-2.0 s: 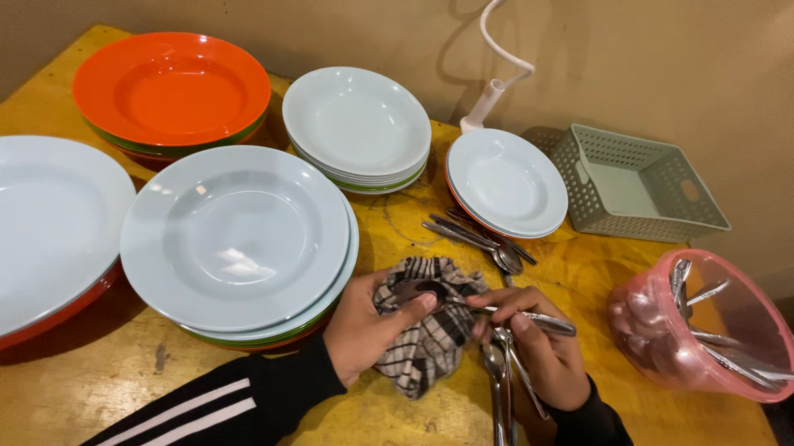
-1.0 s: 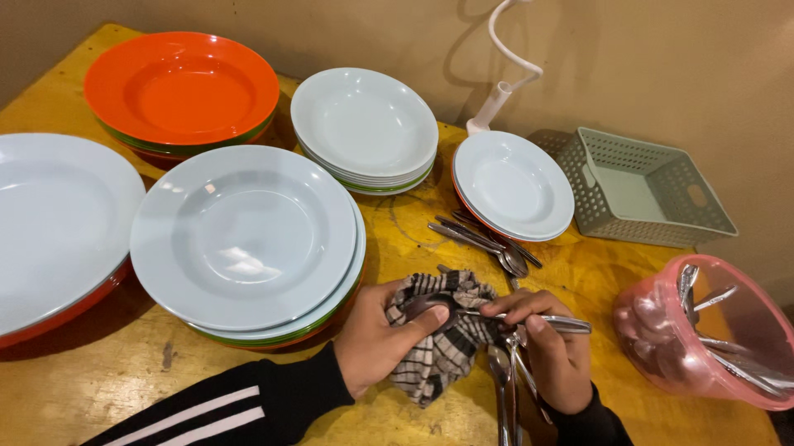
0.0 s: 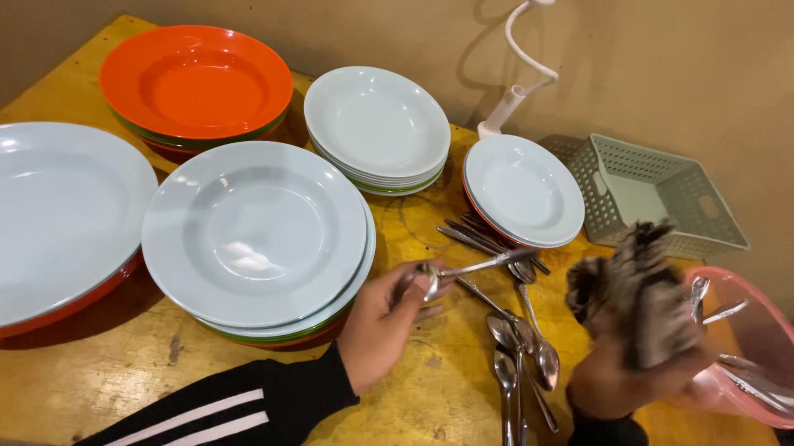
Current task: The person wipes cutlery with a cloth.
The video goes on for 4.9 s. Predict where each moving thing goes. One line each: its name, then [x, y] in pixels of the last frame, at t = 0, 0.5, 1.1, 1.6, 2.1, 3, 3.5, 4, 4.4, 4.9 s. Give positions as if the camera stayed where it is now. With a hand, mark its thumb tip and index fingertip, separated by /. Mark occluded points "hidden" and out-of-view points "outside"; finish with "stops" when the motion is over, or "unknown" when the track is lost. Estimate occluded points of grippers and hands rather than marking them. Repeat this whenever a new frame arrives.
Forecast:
black and white checkered cloth: [635, 297] [473, 316] [484, 309] [543, 276] [591, 285] [481, 317] [548, 296] [495, 313] [608, 283] [501, 320]
metal spoon: [469, 269] [453, 335] hidden hidden [458, 292] [460, 311] [462, 320] [465, 310] [468, 304] [474, 314]
left hand: [424, 282]/[443, 274] [448, 325]/[477, 298] [457, 350]/[486, 332] [423, 286]/[444, 265] [423, 269]/[420, 229] [452, 335]/[463, 326] [449, 329]/[465, 316] [451, 334]/[462, 331] [449, 325]/[464, 324] [454, 336]/[472, 336]
right hand: [551, 323]/[577, 296] [493, 320]/[492, 290] [509, 327]/[509, 304] [571, 287]/[574, 268] [598, 286]/[599, 275] [498, 313]/[492, 302] [542, 300]/[542, 279] [494, 317]/[489, 300] [603, 279]/[607, 262] [491, 309]/[489, 290]

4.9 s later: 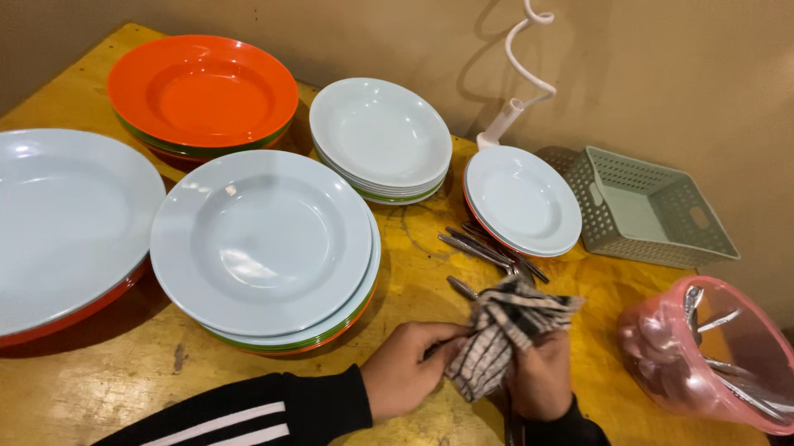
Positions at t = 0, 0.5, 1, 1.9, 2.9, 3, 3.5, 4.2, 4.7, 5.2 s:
black and white checkered cloth: [506, 332] [575, 308] [519, 325] [508, 347] [578, 330] [521, 354] [470, 351] [487, 325] [498, 315] [520, 371]
metal spoon: [480, 326] [487, 336] [521, 309] [418, 314] [484, 326] [481, 325] [466, 318] [446, 309] [443, 318] [446, 318]
left hand: [460, 347]/[478, 348] [469, 351]/[472, 368] [461, 353]/[469, 357] [426, 285]/[443, 279] [453, 338]/[462, 320] [447, 351]/[465, 326] [448, 334]/[456, 318] [442, 323]/[458, 313] stops
right hand: [496, 321]/[494, 302] [564, 300]/[578, 280] [519, 318]/[510, 301] [521, 354]/[513, 322] [569, 320]/[564, 301] [511, 358]/[513, 308] [496, 342]/[477, 306] [487, 338]/[466, 302] [490, 331]/[467, 294] [507, 371]/[510, 331]

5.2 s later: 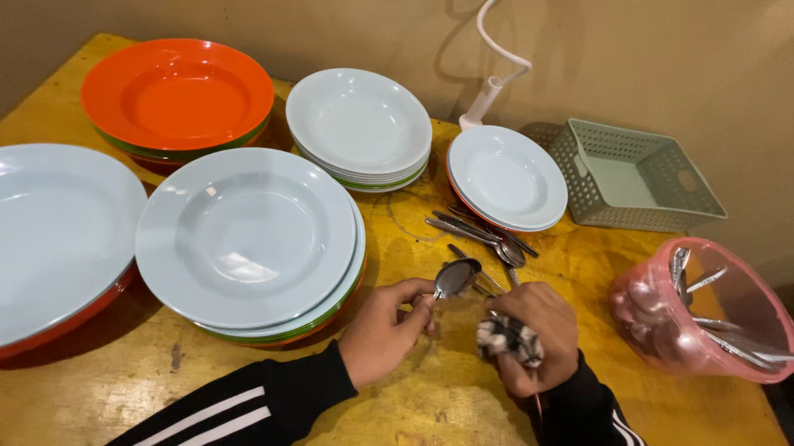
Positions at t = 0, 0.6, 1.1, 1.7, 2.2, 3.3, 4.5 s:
black and white checkered cloth: [509, 339] [461, 293] [450, 264] [483, 298] [463, 295] [519, 277] [441, 306]
metal spoon: [434, 297] [433, 285] [419, 263] [449, 289] [423, 304] [432, 277] hidden
left hand: [432, 303]/[444, 295] [440, 304]/[446, 291] [432, 290]/[432, 268] [468, 319]/[468, 298] [443, 304]/[447, 299] [426, 291]/[444, 273] [431, 298]/[448, 280]
right hand: [497, 341]/[496, 303] [453, 333]/[442, 295] [499, 345]/[495, 280] [498, 345]/[501, 277] [481, 376]/[483, 299] [513, 283]/[516, 252] [450, 299]/[454, 271]

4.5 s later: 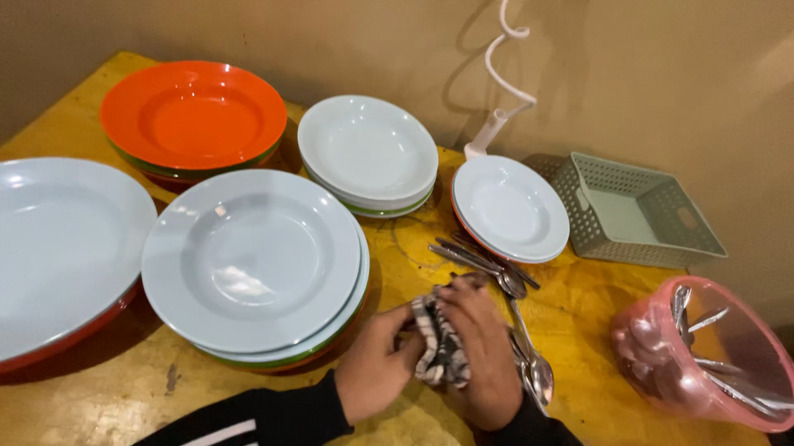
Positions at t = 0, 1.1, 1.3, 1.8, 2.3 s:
black and white checkered cloth: [442, 337] [458, 351] [510, 328] [528, 310] [452, 322]
metal spoon: hidden [461, 325] [512, 308] [441, 307] [411, 287]
left hand: [432, 329]/[449, 311] [446, 344]/[441, 350] [455, 352]/[445, 339] [395, 280]/[419, 270] [364, 268]/[403, 260]
right hand: [450, 330]/[455, 302] [464, 332]/[451, 314] [509, 307]/[496, 301] [499, 307]/[499, 284] [453, 346]/[426, 296]

